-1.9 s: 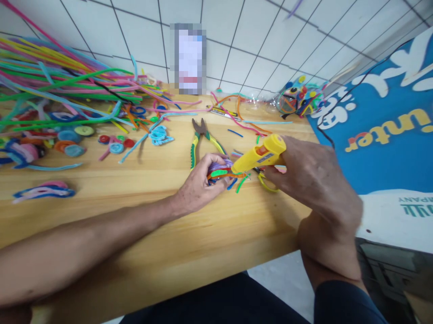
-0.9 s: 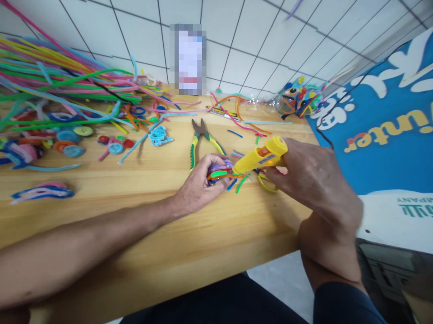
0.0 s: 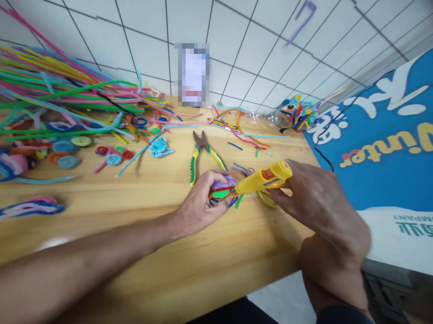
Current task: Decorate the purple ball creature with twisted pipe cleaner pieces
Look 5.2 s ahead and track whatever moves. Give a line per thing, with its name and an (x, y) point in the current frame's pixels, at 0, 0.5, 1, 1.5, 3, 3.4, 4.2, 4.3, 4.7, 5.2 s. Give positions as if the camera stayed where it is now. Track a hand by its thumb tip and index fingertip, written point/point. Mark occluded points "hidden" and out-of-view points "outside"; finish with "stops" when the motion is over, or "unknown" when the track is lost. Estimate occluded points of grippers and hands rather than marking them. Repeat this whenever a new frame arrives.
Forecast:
yellow hot glue gun: (268, 178) (267, 178) (268, 178) (268, 178) (298, 151) (301, 156) stops
left hand: (230, 199)/(227, 186) (230, 198)/(226, 186) (229, 198)/(227, 185) (229, 197)/(227, 185) (231, 195)/(225, 185) (231, 194)/(225, 184) (228, 191)/(224, 182) stops
right hand: (278, 183)/(275, 184) (278, 182)/(275, 185) (278, 182)/(275, 185) (279, 183)/(277, 185) (290, 156)/(296, 153) (315, 154)/(321, 148) (235, 202)/(228, 192) (235, 202)/(228, 192) (236, 202)/(228, 190) (237, 199)/(232, 189)

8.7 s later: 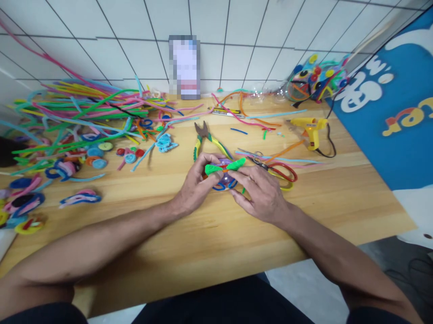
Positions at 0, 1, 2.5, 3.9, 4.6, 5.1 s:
left hand: (225, 172)/(219, 166) (228, 175)/(220, 165) (230, 184)/(226, 172) (228, 174)/(221, 165) (228, 176)/(224, 166) (225, 169)/(219, 162)
right hand: (233, 188)/(225, 172) (234, 187)/(227, 175) (262, 157)/(262, 164) (233, 187)/(223, 174) (240, 175)/(241, 184) (283, 134)/(283, 131)

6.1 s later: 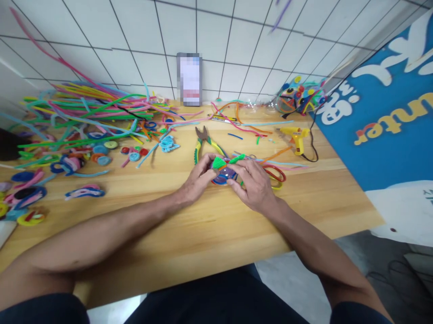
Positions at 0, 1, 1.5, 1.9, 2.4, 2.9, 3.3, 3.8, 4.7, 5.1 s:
right hand: (229, 180)/(225, 165) (230, 179)/(228, 167) (225, 183)/(222, 170) (225, 183)/(223, 172) (225, 185)/(223, 171) (237, 174)/(235, 169) (230, 181)/(228, 166) (240, 179)/(240, 175) (230, 185)/(225, 173) (229, 185)/(226, 171)

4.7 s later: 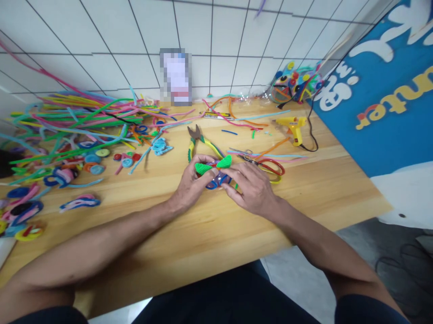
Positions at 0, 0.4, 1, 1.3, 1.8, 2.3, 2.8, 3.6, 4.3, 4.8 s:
purple ball creature with green ears: (216, 174) (216, 172) (216, 171) (216, 171) (216, 171) (217, 170) (218, 171) (207, 156) (197, 141) (198, 140)
left hand: (219, 169)/(213, 163) (218, 170)/(213, 163) (217, 166)/(214, 161) (217, 166)/(213, 160) (215, 168)/(213, 161) (214, 169)/(213, 161) (219, 173)/(214, 162) (217, 167)/(207, 152) (205, 149)/(197, 136) (206, 149)/(197, 137)
right hand: (225, 183)/(219, 172) (224, 184)/(219, 169) (222, 185)/(219, 167) (222, 185)/(220, 166) (222, 184)/(220, 167) (221, 184)/(219, 165) (221, 185)/(220, 166) (218, 170)/(208, 151) (205, 150)/(194, 135) (207, 152)/(201, 130)

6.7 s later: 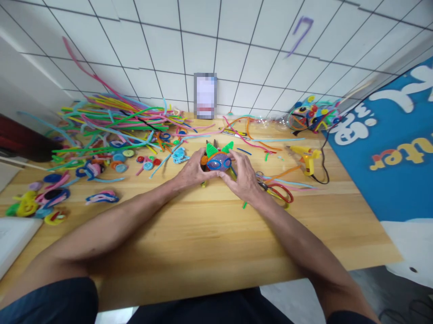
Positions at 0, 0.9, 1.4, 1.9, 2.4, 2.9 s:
right hand: (219, 173)/(227, 148) (227, 168)/(237, 148) (224, 170)/(229, 156) (224, 170)/(230, 157) (225, 170)/(230, 158) (230, 165)/(231, 152)

